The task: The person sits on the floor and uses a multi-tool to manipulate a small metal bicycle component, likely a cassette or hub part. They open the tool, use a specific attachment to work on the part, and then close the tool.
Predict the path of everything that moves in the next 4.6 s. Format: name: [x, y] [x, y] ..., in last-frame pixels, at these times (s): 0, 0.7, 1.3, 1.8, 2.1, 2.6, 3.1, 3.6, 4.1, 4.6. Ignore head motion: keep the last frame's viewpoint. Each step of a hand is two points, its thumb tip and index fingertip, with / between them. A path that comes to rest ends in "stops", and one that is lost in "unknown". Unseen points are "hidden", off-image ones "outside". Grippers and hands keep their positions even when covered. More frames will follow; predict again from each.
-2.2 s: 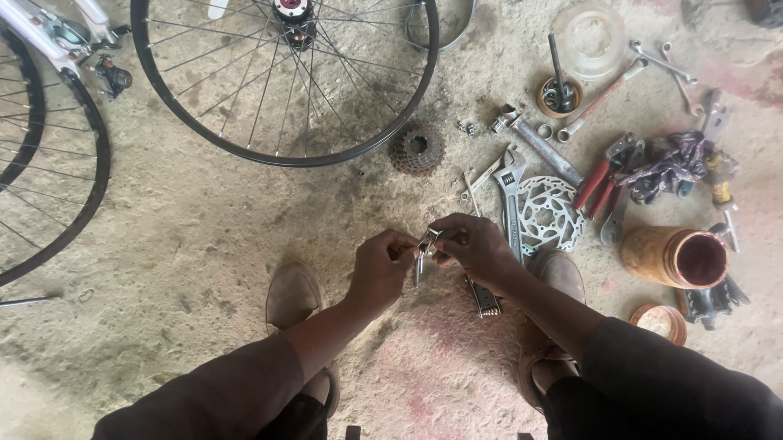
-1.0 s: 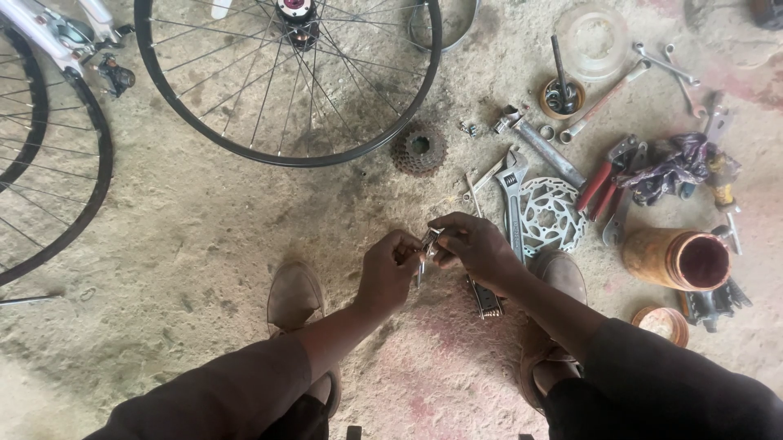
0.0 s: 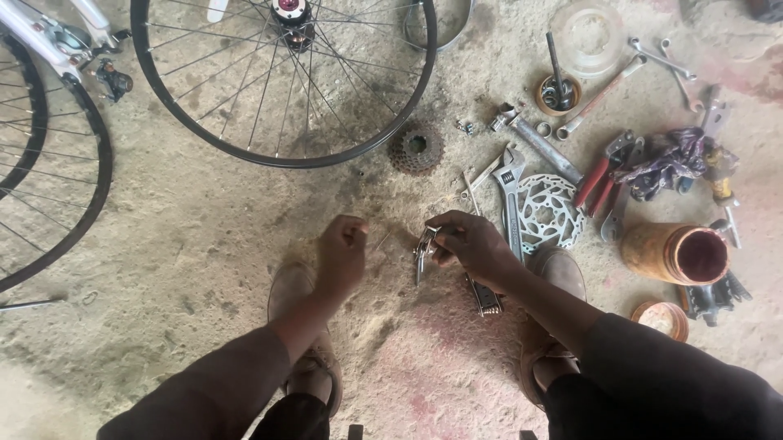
small thin metal tool bit: hidden [385, 239] [387, 242] [404, 249] [413, 251] hidden hidden hidden hidden hidden
left hand: [361, 231]/[367, 230] [381, 251]/[373, 249] [380, 256]/[378, 257] [398, 263]/[398, 263] [413, 266]/[411, 268] stops

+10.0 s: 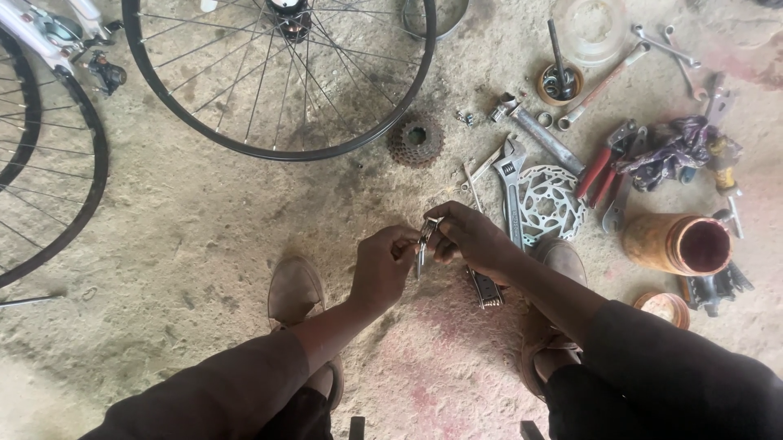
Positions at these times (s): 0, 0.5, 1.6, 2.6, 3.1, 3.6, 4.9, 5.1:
silver folding hex key set: [426, 237] [424, 237] [427, 212] [481, 253] [467, 244] [472, 247] [470, 266] [470, 267]
left hand: [413, 249]/[417, 240] [414, 246]/[418, 235] [417, 230]/[418, 212] [493, 264]/[519, 242] [467, 236]/[518, 225] [474, 233]/[531, 242] [468, 239]/[527, 254] [477, 251]/[521, 263]
right hand: [446, 225]/[429, 217] [447, 223]/[431, 215] [445, 203]/[430, 188] [513, 233]/[472, 210] [495, 240]/[504, 240] [500, 239]/[500, 231] [525, 264]/[525, 258] [510, 264]/[521, 265]

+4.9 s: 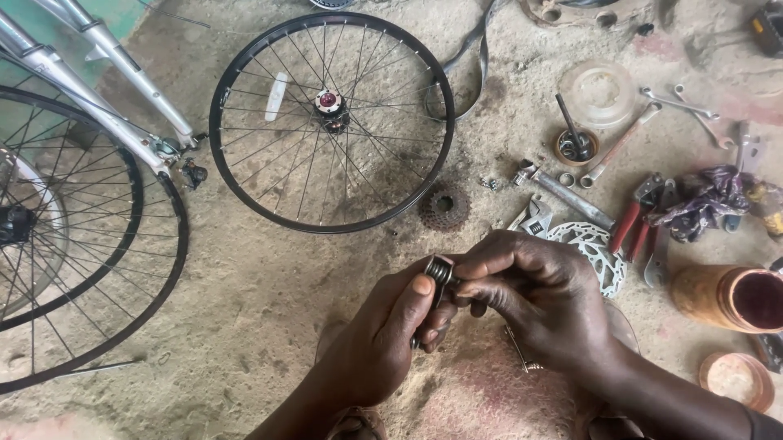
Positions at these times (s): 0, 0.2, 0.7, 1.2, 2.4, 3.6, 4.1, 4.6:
silver folding hex key set: [431, 293] [435, 297] [442, 277] [443, 277] [397, 333] [393, 341] [392, 340] [394, 357]
left hand: [426, 273]/[482, 288] [431, 281]/[480, 295] [447, 290]/[444, 225] [451, 293]/[443, 236] [401, 319]/[431, 323] [388, 334]/[421, 323] [390, 331]/[415, 344] [390, 336]/[415, 359]
right hand: [468, 290]/[465, 285] [470, 296]/[473, 294] [472, 281]/[464, 267] [473, 276]/[460, 272] [403, 314]/[393, 339] [411, 338]/[414, 348] [410, 336]/[411, 338] [411, 334]/[407, 363]

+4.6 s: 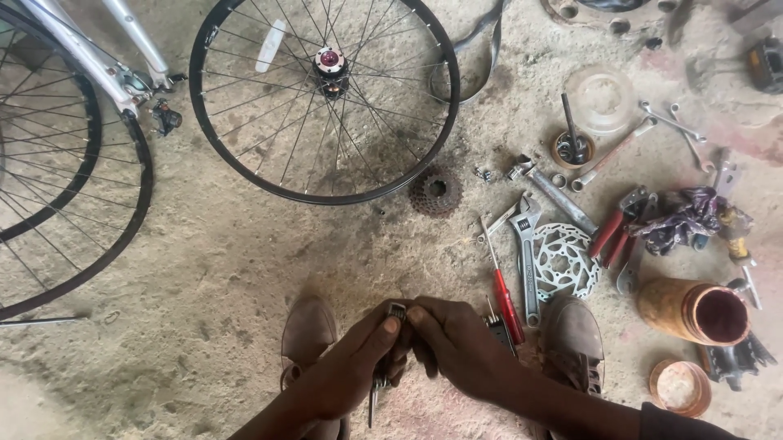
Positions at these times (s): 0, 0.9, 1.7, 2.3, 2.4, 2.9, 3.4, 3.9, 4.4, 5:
silver folding hex key set: [390, 337] [390, 330] [346, 290] [347, 281] [347, 275] [367, 258] [397, 267] [403, 263] [408, 265] [400, 260]
small metal nut: [379, 213] [379, 213] [383, 224] [386, 233] [387, 235] [405, 237] [427, 245] stops
left hand: [390, 315]/[410, 340] [392, 294]/[411, 318] [345, 264]/[365, 261] [352, 267]/[362, 245] [352, 262]/[361, 242] [373, 256]/[380, 220] [406, 276]/[406, 237] [418, 279]/[406, 239] [419, 277]/[410, 247] [408, 272]/[402, 235]
right hand: [409, 315]/[403, 344] [404, 311]/[409, 303] [401, 229]/[387, 222] [396, 240]/[395, 236] [392, 245]/[395, 238] [419, 250]/[408, 223] [434, 264]/[435, 243] [434, 258]/[439, 252] [442, 243]/[439, 270] [434, 264]/[435, 276]

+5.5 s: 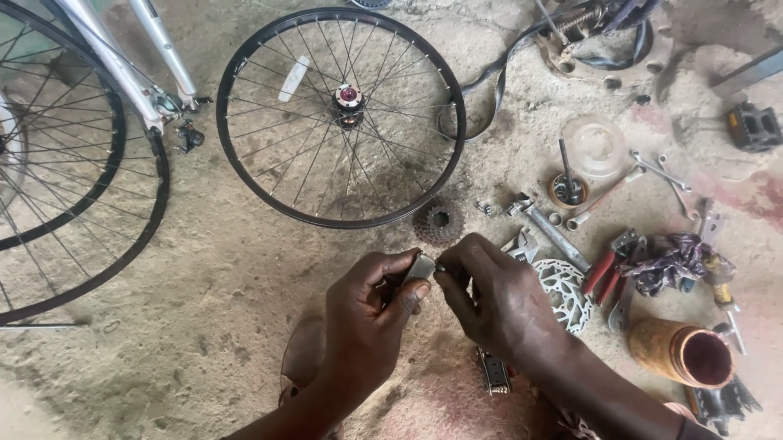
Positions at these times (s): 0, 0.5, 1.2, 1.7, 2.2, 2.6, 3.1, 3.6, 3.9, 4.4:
silver folding hex key set: [416, 276] [410, 277] [383, 298] [375, 307] [381, 318] [387, 329] stops
black folding multi-tool: [494, 372] [494, 372] [494, 372] [485, 364] [489, 371] [473, 325] [469, 326] [474, 340] [469, 342] [465, 346]
small metal nut: [438, 265] [433, 266] [397, 269] [383, 272] hidden hidden hidden hidden hidden hidden
left hand: [424, 293]/[420, 259] [418, 289]/[416, 260] [393, 290]/[394, 273] [378, 286]/[382, 277] [366, 284]/[401, 277] [383, 292]/[418, 289] [385, 294]/[422, 290] [387, 289]/[423, 289] [380, 285]/[415, 285] [381, 289]/[415, 289]
right hand: [443, 272]/[448, 272] [453, 263]/[443, 278] [505, 317]/[515, 318] [470, 380]/[487, 344] [475, 352]/[463, 350] [455, 340]/[444, 326] [451, 342]/[438, 319] [457, 332]/[435, 321] [455, 319]/[434, 311] [435, 338]/[428, 325]

